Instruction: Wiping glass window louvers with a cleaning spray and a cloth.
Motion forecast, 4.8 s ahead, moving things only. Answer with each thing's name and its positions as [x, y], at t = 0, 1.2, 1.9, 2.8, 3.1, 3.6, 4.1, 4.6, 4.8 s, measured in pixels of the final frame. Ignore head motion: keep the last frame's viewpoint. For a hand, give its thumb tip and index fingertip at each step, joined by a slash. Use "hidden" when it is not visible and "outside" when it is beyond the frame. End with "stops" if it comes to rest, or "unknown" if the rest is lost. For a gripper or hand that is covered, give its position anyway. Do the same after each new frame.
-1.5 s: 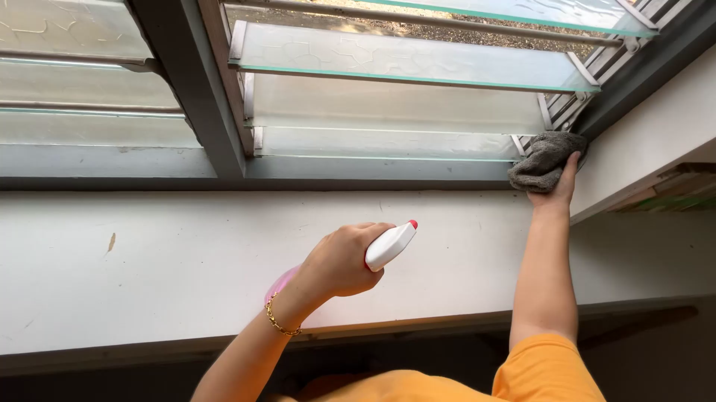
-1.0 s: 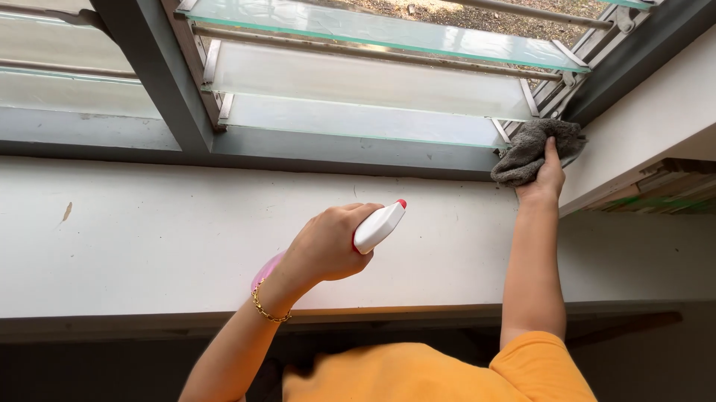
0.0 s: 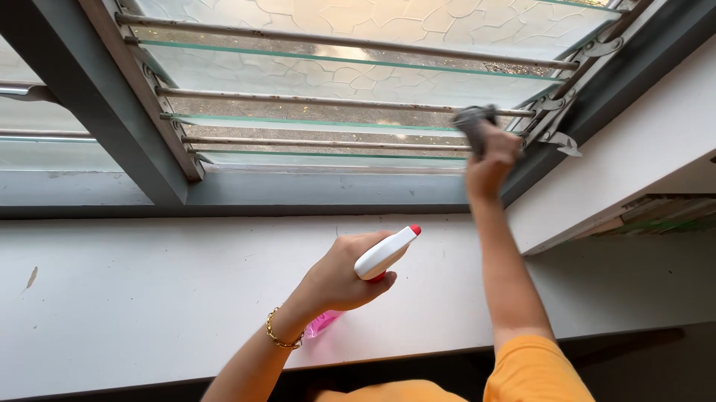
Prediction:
spray bottle with pink liquid: [364, 277] [400, 258] [401, 263] [401, 263] [401, 263] [401, 263] [401, 263] [401, 263] [387, 265]
gray cleaning cloth: [475, 126] [530, 119] [507, 123] [476, 134] [495, 138] [521, 124] [453, 133] [382, 133] [430, 153]
left hand: [394, 278]/[394, 252] [426, 287]/[434, 211] [378, 141]/[393, 109] [386, 144]/[397, 108] [386, 149]/[398, 113] [390, 150]/[401, 112] [389, 147]/[401, 111] [396, 286]/[412, 221] [419, 292]/[434, 230]
right hand: [480, 137]/[482, 121] [506, 131]/[510, 123] [507, 131]/[510, 134] [472, 137]/[483, 137] [490, 139]/[505, 135] [507, 128]/[519, 129] [451, 148]/[460, 132] [384, 149]/[381, 132] [443, 168]/[429, 152]

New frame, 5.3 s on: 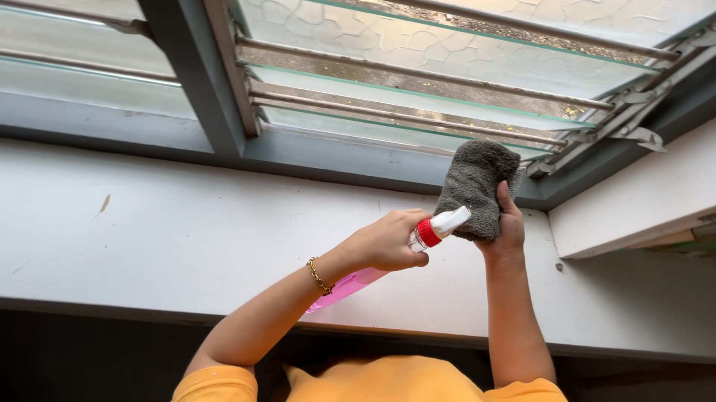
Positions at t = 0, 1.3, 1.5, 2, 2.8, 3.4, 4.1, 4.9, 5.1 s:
spray bottle with pink liquid: [397, 255] [379, 269] [346, 245] [251, 270] [238, 237] [272, 222] [399, 293] [428, 294] [420, 286]
gray cleaning cloth: [477, 188] [619, 129] [404, 117] [412, 169] [290, 112] [438, 155] [592, 152] [433, 164] [466, 174]
set of glass window louvers: [431, 61] [410, 84] [419, 66] [419, 66] [419, 66] [419, 66] [391, 87] [401, 63] [401, 63]
left hand: [425, 261]/[435, 230] [396, 287]/[413, 244] [378, 258]/[381, 212] [299, 282]/[278, 229] [303, 258]/[281, 202] [329, 245]/[305, 188] [412, 294]/[416, 237] [432, 296]/[440, 240] [425, 289]/[434, 235]
right hand: [508, 183]/[483, 170] [614, 131]/[638, 126] [412, 130]/[400, 115] [399, 170]/[383, 155] [287, 123]/[266, 112] [441, 166]/[416, 151] [598, 154]/[614, 128] [462, 158]/[454, 154] [484, 166]/[480, 159]

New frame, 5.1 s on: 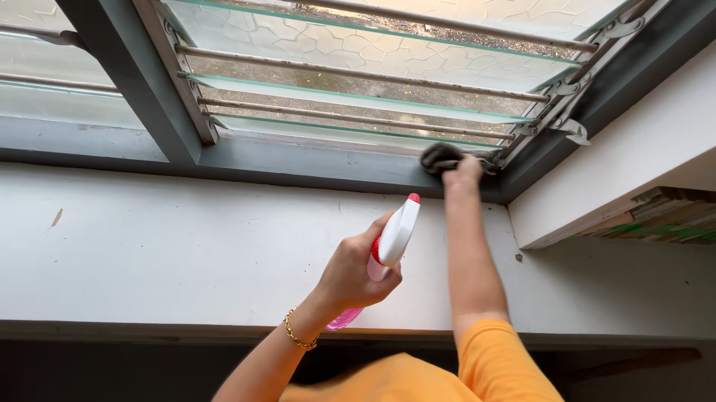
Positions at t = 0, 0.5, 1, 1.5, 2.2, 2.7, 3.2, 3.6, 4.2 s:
spray bottle with pink liquid: [383, 257] [381, 253] [264, 229] [165, 207] [202, 209] [337, 220] [349, 209] [289, 213] [184, 200]
gray cleaning cloth: [444, 160] [456, 149] [394, 138] [261, 110] [518, 107] [549, 161] [417, 109] [437, 98] [274, 63]
set of glass window louvers: [375, 61] [375, 61] [375, 61] [375, 61] [336, 9] [361, 21] outside stops
left hand: [396, 266]/[400, 211] [391, 269]/[398, 212] [285, 236]/[286, 183] [186, 217]/[185, 158] [225, 210]/[226, 156] [355, 225]/[366, 170] [368, 214]/[377, 152] [311, 215]/[316, 154] [207, 203]/[208, 142]
right hand: [461, 150]/[457, 144] [467, 137]/[467, 134] [399, 125]/[394, 121] [271, 113]/[273, 105] [512, 121]/[545, 88] [548, 163]/[556, 155] [446, 102]/[440, 93] [492, 103]/[464, 72] [317, 49]/[293, 31]

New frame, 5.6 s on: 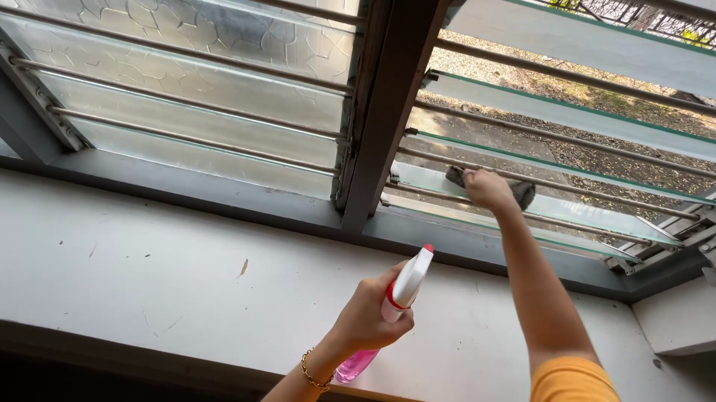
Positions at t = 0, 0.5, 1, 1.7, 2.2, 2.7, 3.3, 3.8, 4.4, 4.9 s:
spray bottle with pink liquid: [394, 307] [401, 300] [437, 310] [521, 326] [535, 328] [486, 316] [461, 325] [382, 343] [387, 321] [450, 342]
gray cleaning cloth: [492, 186] [461, 160] [608, 200] [565, 174] [657, 257] [588, 244] [491, 245] [451, 201] [399, 176] [444, 207]
left hand: [410, 315]/[418, 262] [415, 309]/[425, 261] [454, 321]/[466, 268] [537, 338]/[555, 287] [551, 337]/[559, 283] [507, 320]/[501, 269] [487, 319]/[478, 268] [407, 333]/[402, 284] [403, 326]/[412, 272] [466, 347]/[480, 295]
right hand: [467, 174]/[471, 186] [443, 163]/[456, 169] [574, 189]/[589, 203] [569, 188]/[586, 186] [663, 254]/[666, 263] [596, 263]/[620, 259] [491, 244]/[499, 247] [445, 217]/[443, 191] [406, 177]/[402, 166] [435, 205]/[433, 194]

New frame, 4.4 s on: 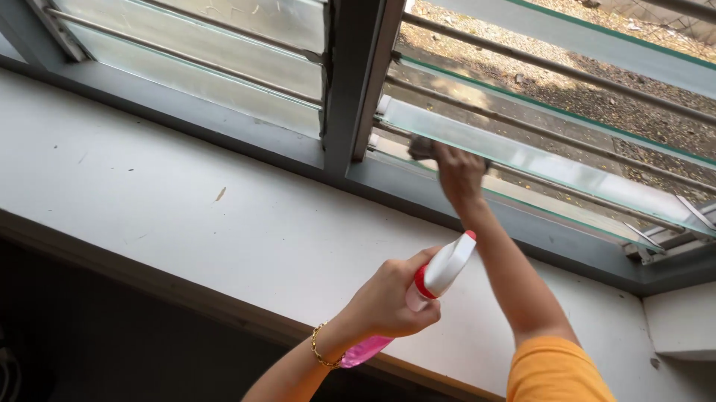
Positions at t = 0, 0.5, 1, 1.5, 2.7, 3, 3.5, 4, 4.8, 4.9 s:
spray bottle with pink liquid: [416, 295] [480, 326] [535, 337] [541, 336] [509, 302] [538, 326] [580, 339] [502, 324] [444, 326] [445, 336]
gray cleaning cloth: [439, 152] [482, 190] [586, 206] [561, 201] [490, 168] [626, 211] [686, 252] [549, 246] [506, 153] [456, 127]
set of glass window louvers: [554, 112] [554, 112] [554, 112] [554, 112] [554, 112] [554, 112] [625, 119] [667, 153] stops
left hand: [433, 303]/[449, 248] [498, 334]/[520, 283] [554, 349]/[580, 297] [562, 349]/[581, 293] [526, 322]/[558, 274] [561, 340]/[595, 294] [606, 356]/[632, 303] [549, 331]/[548, 291] [477, 322]/[474, 292] [476, 328]/[470, 300]
right hand: [445, 154]/[443, 141] [473, 187]/[473, 175] [577, 207]/[577, 194] [545, 200]/[553, 185] [483, 169]/[476, 158] [629, 215]/[637, 200] [694, 259]/[715, 249] [611, 253]/[563, 229] [497, 175]/[502, 156] [451, 147]/[434, 133]

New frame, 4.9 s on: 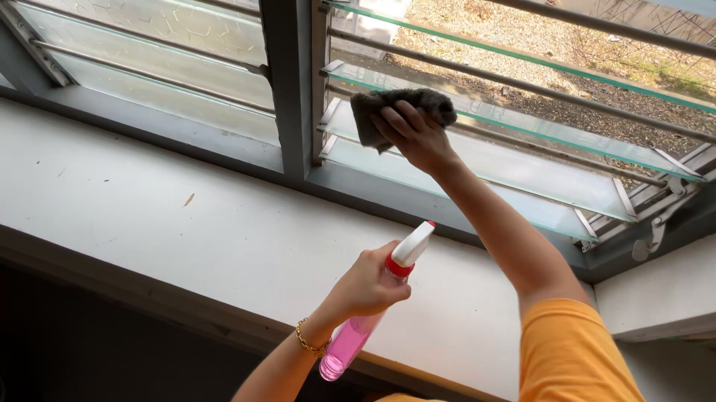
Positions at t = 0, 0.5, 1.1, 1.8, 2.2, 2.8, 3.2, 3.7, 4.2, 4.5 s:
spray bottle with pink liquid: [380, 296] [386, 288] [400, 287] [424, 295] [407, 272] [411, 272] [443, 290] [501, 288] [504, 275] [480, 262]
gray cleaning cloth: [397, 115] [517, 159] [476, 140] [596, 248] [588, 188] [492, 145] [495, 141] [606, 167] [582, 223] [555, 107]
set of glass window louvers: [515, 117] [515, 117] [515, 117] [475, 109] [523, 88] [523, 88] [523, 88] [523, 88] [489, 92] [529, 73]
left hand: [407, 287]/[405, 264] [412, 291]/[419, 259] [424, 295]/[441, 260] [444, 303]/[464, 267] [431, 279]/[443, 237] [432, 281]/[448, 238] [466, 298]/[489, 256] [522, 302]/[552, 260] [527, 287]/[552, 246] [503, 276]/[525, 233]
right hand: [397, 135]/[376, 120] [503, 173]/[492, 154] [469, 144]/[462, 126] [628, 233]/[628, 226] [564, 188]/[604, 188] [481, 152]/[473, 135] [485, 149]/[483, 127] [605, 182]/[609, 159] [586, 228]/[604, 214] [524, 136]/[530, 121]

